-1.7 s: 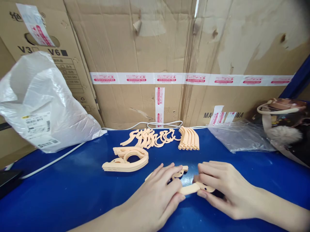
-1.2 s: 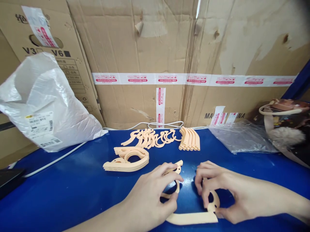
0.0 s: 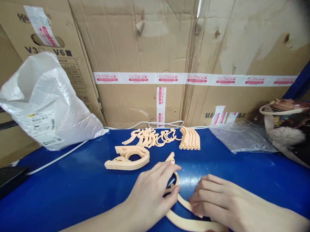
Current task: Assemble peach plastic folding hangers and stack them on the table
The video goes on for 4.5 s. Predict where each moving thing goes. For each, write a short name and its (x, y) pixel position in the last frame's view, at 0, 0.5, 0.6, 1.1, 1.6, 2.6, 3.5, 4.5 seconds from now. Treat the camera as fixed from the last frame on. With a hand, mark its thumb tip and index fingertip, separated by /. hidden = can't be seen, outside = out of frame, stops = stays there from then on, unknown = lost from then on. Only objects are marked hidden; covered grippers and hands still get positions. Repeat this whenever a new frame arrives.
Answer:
peach folding hanger: (180, 203) (180, 194) (179, 194) (188, 201) (186, 199) (185, 186) (187, 182) (134, 148)
left hand: (175, 185)/(182, 171) (169, 184)/(186, 178) (170, 185)/(187, 178) (171, 197)/(189, 174) outside/(182, 175) (190, 218)/(186, 161) (192, 220)/(186, 158) (134, 160)/(136, 138)
right hand: (206, 226)/(194, 223) (200, 195)/(185, 197) (199, 192)/(187, 190) (201, 209)/(192, 195) (196, 181)/(199, 181) (196, 179)/(205, 187) (197, 174)/(205, 184) (188, 187)/(178, 177)

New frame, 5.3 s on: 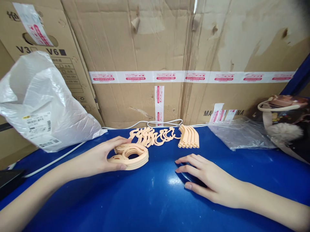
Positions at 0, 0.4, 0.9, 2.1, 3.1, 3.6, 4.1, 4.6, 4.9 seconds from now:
long peach hanger arm: hidden hidden hidden hidden hidden (195, 135) (189, 170) (191, 194) (190, 193)
long peach hanger arm: hidden hidden hidden hidden hidden (193, 136) (187, 175) (194, 203) (192, 202)
left hand: (128, 165)/(132, 141) (118, 143)/(122, 136) (121, 149)/(122, 146) (122, 151)/(125, 144) (156, 181)/(174, 169) (175, 206)/(188, 191) (174, 193)/(178, 169) (172, 203)/(170, 193) (172, 199)/(168, 197)
right hand: (186, 185)/(176, 175) (187, 185)/(176, 175) (188, 185)/(177, 175) (188, 186)/(177, 176) (197, 140)/(197, 145) (192, 132)/(196, 131) (199, 178)/(185, 170) (175, 143)/(171, 142) (168, 136)/(167, 137)

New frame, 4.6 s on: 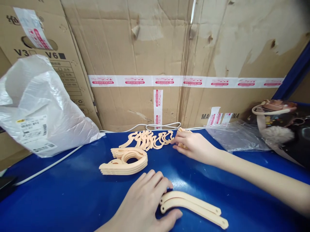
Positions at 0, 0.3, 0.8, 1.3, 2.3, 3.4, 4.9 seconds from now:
long peach hanger arm: (191, 199) (190, 198) (189, 198) (188, 197) (188, 197) (188, 197) (180, 189)
long peach hanger arm: (195, 208) (193, 206) (192, 207) (192, 206) (192, 206) (192, 206) (184, 196)
peach hanger hook: (172, 137) (170, 137) (173, 136) (191, 171) (194, 173) (194, 176) (188, 175)
short peach hanger end piece: (127, 142) (127, 142) (127, 142) (127, 141) (127, 141) (170, 165) (165, 166)
short peach hanger end piece: hidden hidden hidden hidden (126, 138) (172, 160) (165, 163)
left hand: (173, 209)/(171, 198) (173, 205)/(168, 202) (170, 206)/(167, 201) (145, 141)/(140, 143) (136, 134)/(134, 133) (171, 161)/(173, 160) (173, 204)/(169, 193)
right hand: (174, 147)/(171, 146) (167, 140)/(166, 140) (178, 144)/(179, 146) (201, 185)/(203, 188) (201, 185)/(206, 187) (194, 162)/(195, 165) (193, 159)/(188, 160)

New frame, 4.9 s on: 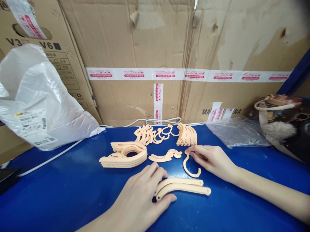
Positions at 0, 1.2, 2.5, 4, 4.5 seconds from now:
long peach hanger arm: (179, 181) (183, 184) (183, 180) (162, 167) (164, 170)
long peach hanger arm: (183, 188) (185, 191) (196, 201) (187, 185) (187, 185)
peach hanger hook: (187, 168) (189, 169) (181, 148) (184, 144) (180, 146)
left hand: (172, 195)/(167, 185) (171, 192)/(176, 189) (176, 200)/(175, 200) (169, 169)/(174, 164) (172, 174)/(178, 168)
right hand: (193, 153)/(187, 154) (192, 156)/(187, 155) (176, 160)/(178, 164) (183, 151)/(181, 145) (182, 152)/(176, 139)

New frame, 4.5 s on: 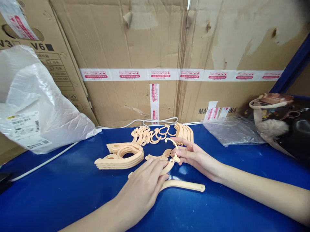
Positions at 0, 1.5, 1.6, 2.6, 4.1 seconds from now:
long peach hanger arm: (160, 170) (154, 171) (154, 171) (142, 180) (149, 194)
long peach hanger arm: (181, 184) (181, 184) (181, 184) (181, 184) (174, 174)
peach hanger hook: (174, 146) (177, 147) (176, 147) (176, 154) (164, 152)
left hand: (166, 174)/(173, 167) (165, 177)/(171, 167) (165, 177)/(170, 168) (168, 176)/(166, 180) (168, 166)/(172, 171)
right hand: (176, 152)/(171, 139) (174, 153)/(174, 141) (174, 154)/(173, 141) (172, 165)/(176, 148) (173, 181)/(176, 182)

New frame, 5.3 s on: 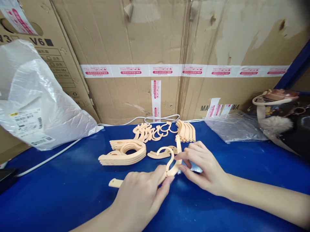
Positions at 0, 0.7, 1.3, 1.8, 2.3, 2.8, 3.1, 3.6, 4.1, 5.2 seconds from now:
long peach hanger arm: (140, 182) (180, 186) (197, 177) (191, 183) (186, 177) (186, 190) (185, 182) (181, 169) (181, 172) (181, 175)
long peach hanger arm: (179, 157) (178, 146) (187, 148) (187, 150) (198, 139) (198, 139) (185, 148) (185, 142) (182, 144) (181, 149)
peach hanger hook: (170, 155) (175, 152) (191, 155) (188, 156) (193, 141) (190, 141) (182, 158) (183, 151) (181, 152) (180, 157)
short peach hanger end piece: (159, 155) (159, 155) (168, 155) (165, 170) (162, 159) (159, 163) (160, 165) (162, 171) (162, 173) (160, 179)
short peach hanger end piece: (160, 153) (160, 153) (169, 151) (166, 165) stops
left hand: (167, 176)/(166, 182) (174, 189)/(173, 190) (175, 183)/(173, 162) (154, 182)/(167, 171) (144, 168)/(160, 154) (162, 162)/(161, 170) (163, 165)/(161, 175) (161, 165)/(159, 180) (167, 175)/(162, 178) (165, 177)/(161, 180)
right hand: (180, 166)/(176, 164) (185, 155)/(186, 159) (201, 148)/(194, 151) (190, 174)/(196, 174) (188, 178)/(184, 182) (186, 197)/(186, 195) (182, 189)/(185, 189) (180, 175)/(172, 171) (179, 174)/(169, 169) (178, 180)/(171, 180)

